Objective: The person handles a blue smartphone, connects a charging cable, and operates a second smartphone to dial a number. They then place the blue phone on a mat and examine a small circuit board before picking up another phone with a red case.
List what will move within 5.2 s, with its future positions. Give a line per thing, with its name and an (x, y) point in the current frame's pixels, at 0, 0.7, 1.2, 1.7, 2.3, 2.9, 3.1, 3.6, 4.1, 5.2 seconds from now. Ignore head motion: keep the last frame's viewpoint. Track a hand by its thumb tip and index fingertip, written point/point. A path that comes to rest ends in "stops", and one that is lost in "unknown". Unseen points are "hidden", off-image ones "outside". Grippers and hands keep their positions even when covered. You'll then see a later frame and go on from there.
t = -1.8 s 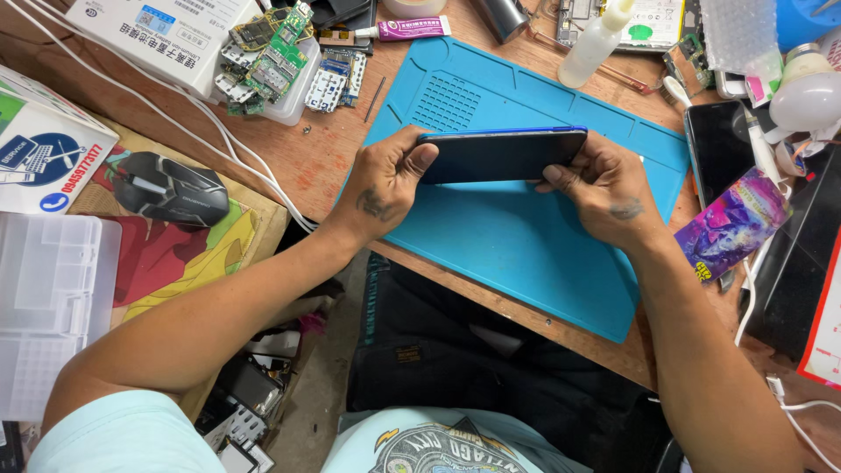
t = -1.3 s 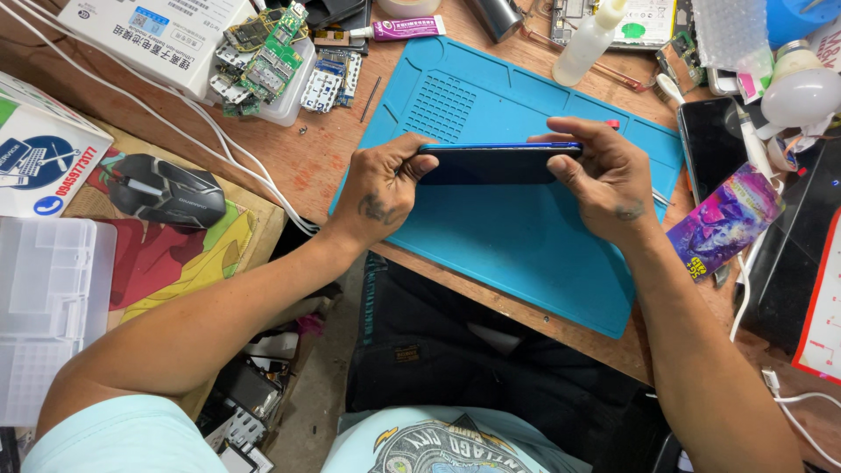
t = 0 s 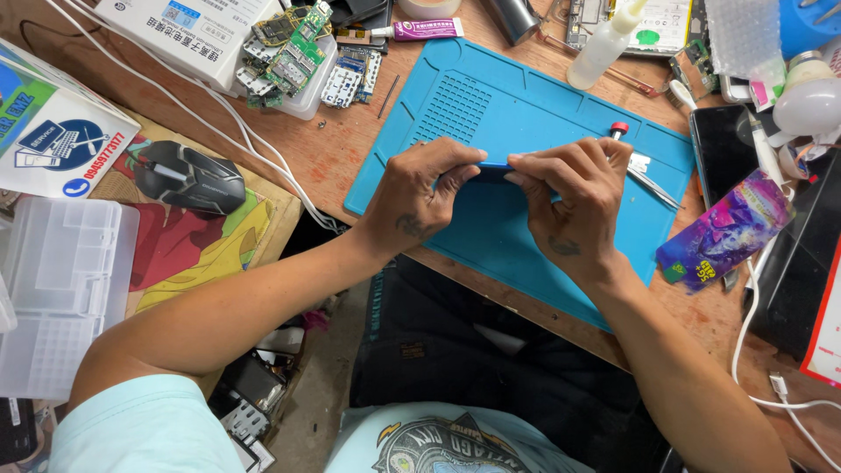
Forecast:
blue smartphone with dark screen: (497, 173) (503, 166) (517, 167) (516, 172) (512, 171) (517, 158) (565, 158) (492, 157) (506, 190) (523, 187)
left hand: (475, 169)/(481, 156) (485, 173)/(481, 140) (474, 175)/(466, 160) (472, 173)/(468, 158) (469, 173)/(460, 165) (471, 166)/(460, 152) (502, 215)/(499, 197) (479, 186)/(483, 179) (485, 182)/(482, 162) (497, 178)/(494, 167)
right hand: (507, 169)/(513, 163) (529, 171)/(537, 133) (560, 172)/(562, 152) (564, 173)/(568, 158) (552, 171)/(561, 160) (551, 170)/(566, 147) (609, 162)/(638, 131) (527, 179)/(526, 158) (527, 190)/(530, 177) (547, 185)/(556, 170)

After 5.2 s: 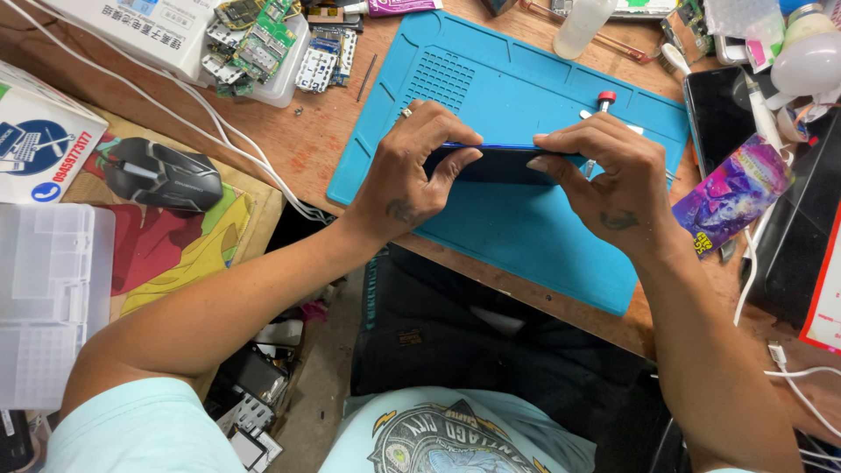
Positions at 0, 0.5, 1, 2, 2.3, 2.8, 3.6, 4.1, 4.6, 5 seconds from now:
blue smartphone with dark screen: (506, 164) (502, 166) (492, 165) (516, 165) (515, 164) (524, 165) (540, 160) (545, 177) (542, 124) (493, 116)
left hand: (479, 156)/(475, 145) (489, 165)/(491, 153) (489, 153)/(487, 147) (512, 149)/(514, 148) (510, 149)/(513, 146) (512, 153)/(517, 145) (517, 171)/(521, 143) (520, 180)/(538, 169) (502, 129)/(489, 115) (487, 94)/(459, 55)
right hand: (531, 161)/(540, 144) (517, 163)/(527, 159) (499, 159)/(503, 147) (522, 161)/(537, 151) (534, 166)/(553, 143) (551, 170)/(572, 162) (551, 170)/(567, 146) (531, 194)/(554, 156) (582, 132)/(607, 116) (529, 171)/(539, 145)

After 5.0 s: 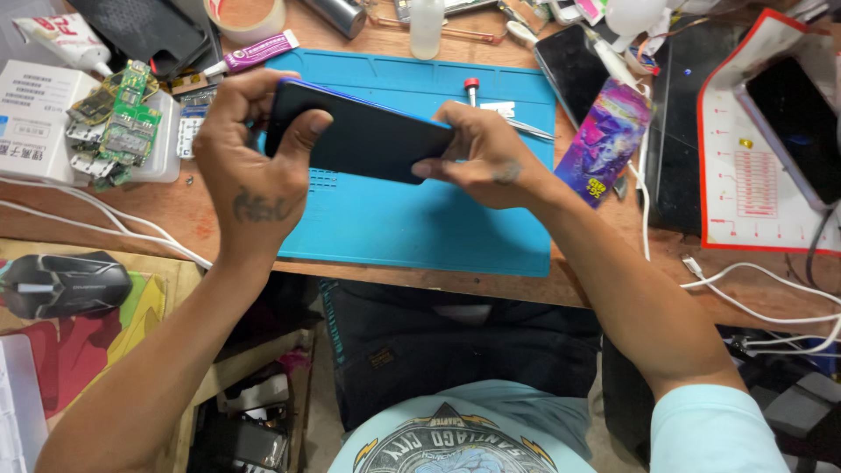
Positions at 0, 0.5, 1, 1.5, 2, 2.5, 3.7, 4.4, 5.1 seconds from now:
blue smartphone with dark screen: (357, 134) (417, 76) (454, 162) (456, 166) (456, 163) (451, 163) (454, 162) stops
white charging cable: hidden outside outside outside outside outside outside outside (838, 304)
left hand: (333, 118)/(295, 91) (458, 129)/(442, 131) (464, 192)/(465, 166) (475, 194)/(470, 170) (478, 196)/(471, 170) (477, 194)/(470, 167) (479, 190)/(473, 166) (487, 194)/(476, 166) (484, 193)/(479, 171)
right hand: (416, 173)/(419, 147) (443, 173)/(437, 148) (733, 251)/(740, 246) (641, 198)/(653, 187) (723, 195)/(738, 182) outside outside outside (840, 189)/outside

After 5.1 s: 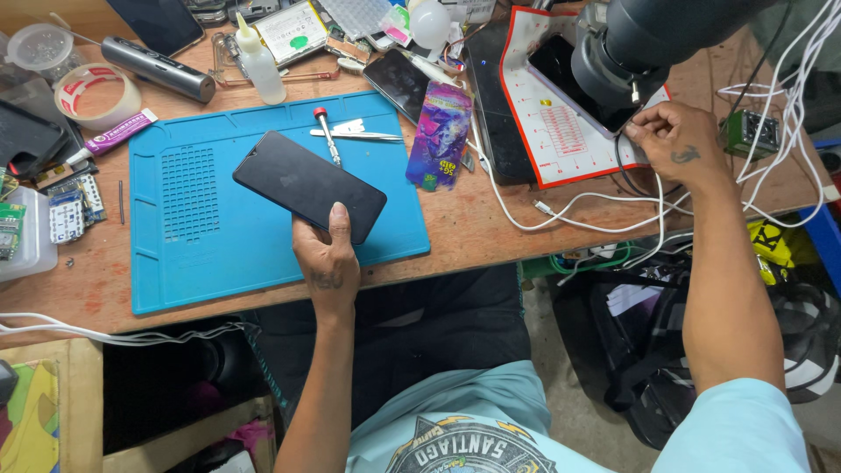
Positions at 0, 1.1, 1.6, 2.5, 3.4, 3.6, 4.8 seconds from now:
blue smartphone with dark screen: (310, 187) (312, 187) (309, 187) (307, 185) (307, 186) (308, 187) (341, 178)
smartphone in clear case: (573, 79) (573, 81) (575, 102) (559, 148) (555, 159) (557, 162) (396, 210)
white charging cable: (661, 213) (660, 215) (664, 233) (643, 249) (631, 260) (623, 257) (585, 259)
left hand: (337, 204)/(334, 191) (340, 206)/(334, 191) (338, 206)/(333, 188) (337, 206)/(330, 189) (337, 207)/(332, 191) (338, 209)/(332, 192) (379, 225)/(381, 218)
right hand: (629, 130)/(635, 124) (572, 121)/(600, 65) (575, 143)/(604, 75) (563, 188)/(587, 114) (552, 203)/(597, 126) (554, 204)/(600, 130) (419, 259)/(434, 183)

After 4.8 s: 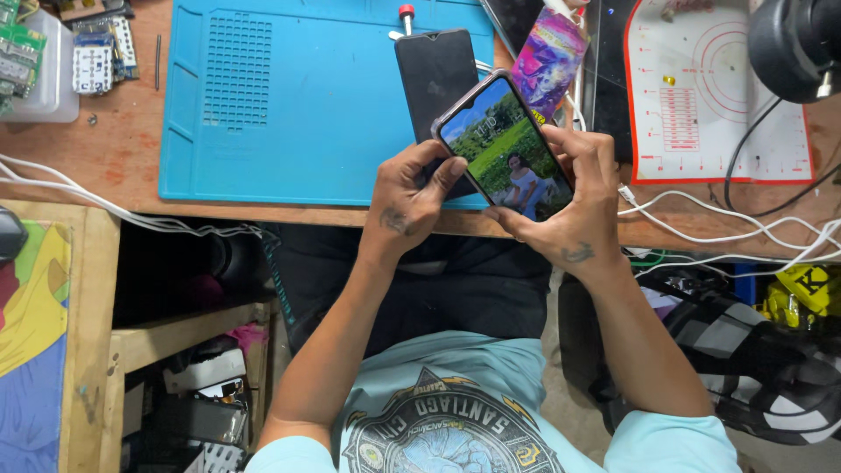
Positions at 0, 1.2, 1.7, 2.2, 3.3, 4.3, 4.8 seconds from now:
blue smartphone with dark screen: (439, 89) (421, 84) (421, 81) (417, 79) (409, 79) (414, 83) (407, 81)
smartphone in clear case: (505, 150) (492, 159) (486, 161) (487, 159) (482, 154) (484, 163) (482, 154)
white charging cable: (670, 265) (603, 284) (598, 283) stops
left hand: (466, 160)/(464, 152) (454, 152)/(457, 153) (452, 152)/(456, 151) (451, 151)/(456, 155) (445, 148)/(450, 152) (449, 150)/(451, 152) (445, 145)/(449, 147)
right hand: (490, 211)/(548, 130) (532, 123)/(530, 104) (483, 146)/(473, 91) (512, 133)/(493, 91) (522, 220)/(531, 128) (488, 182)/(491, 170) (517, 222)/(526, 144)

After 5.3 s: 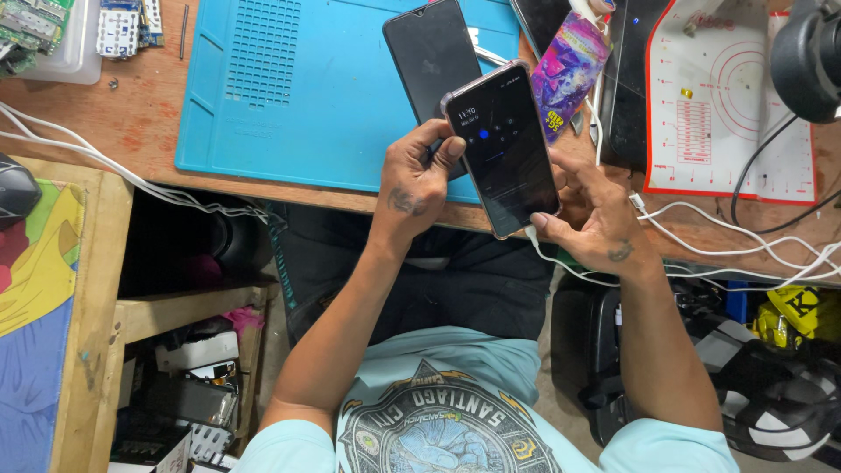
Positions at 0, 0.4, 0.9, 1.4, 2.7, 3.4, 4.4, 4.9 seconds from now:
right hand: (534, 221)/(546, 153) (520, 200)/(550, 120) (484, 179)/(484, 143) (571, 131)/(528, 112) (551, 182)/(521, 159) (548, 196)/(534, 199) outside outside

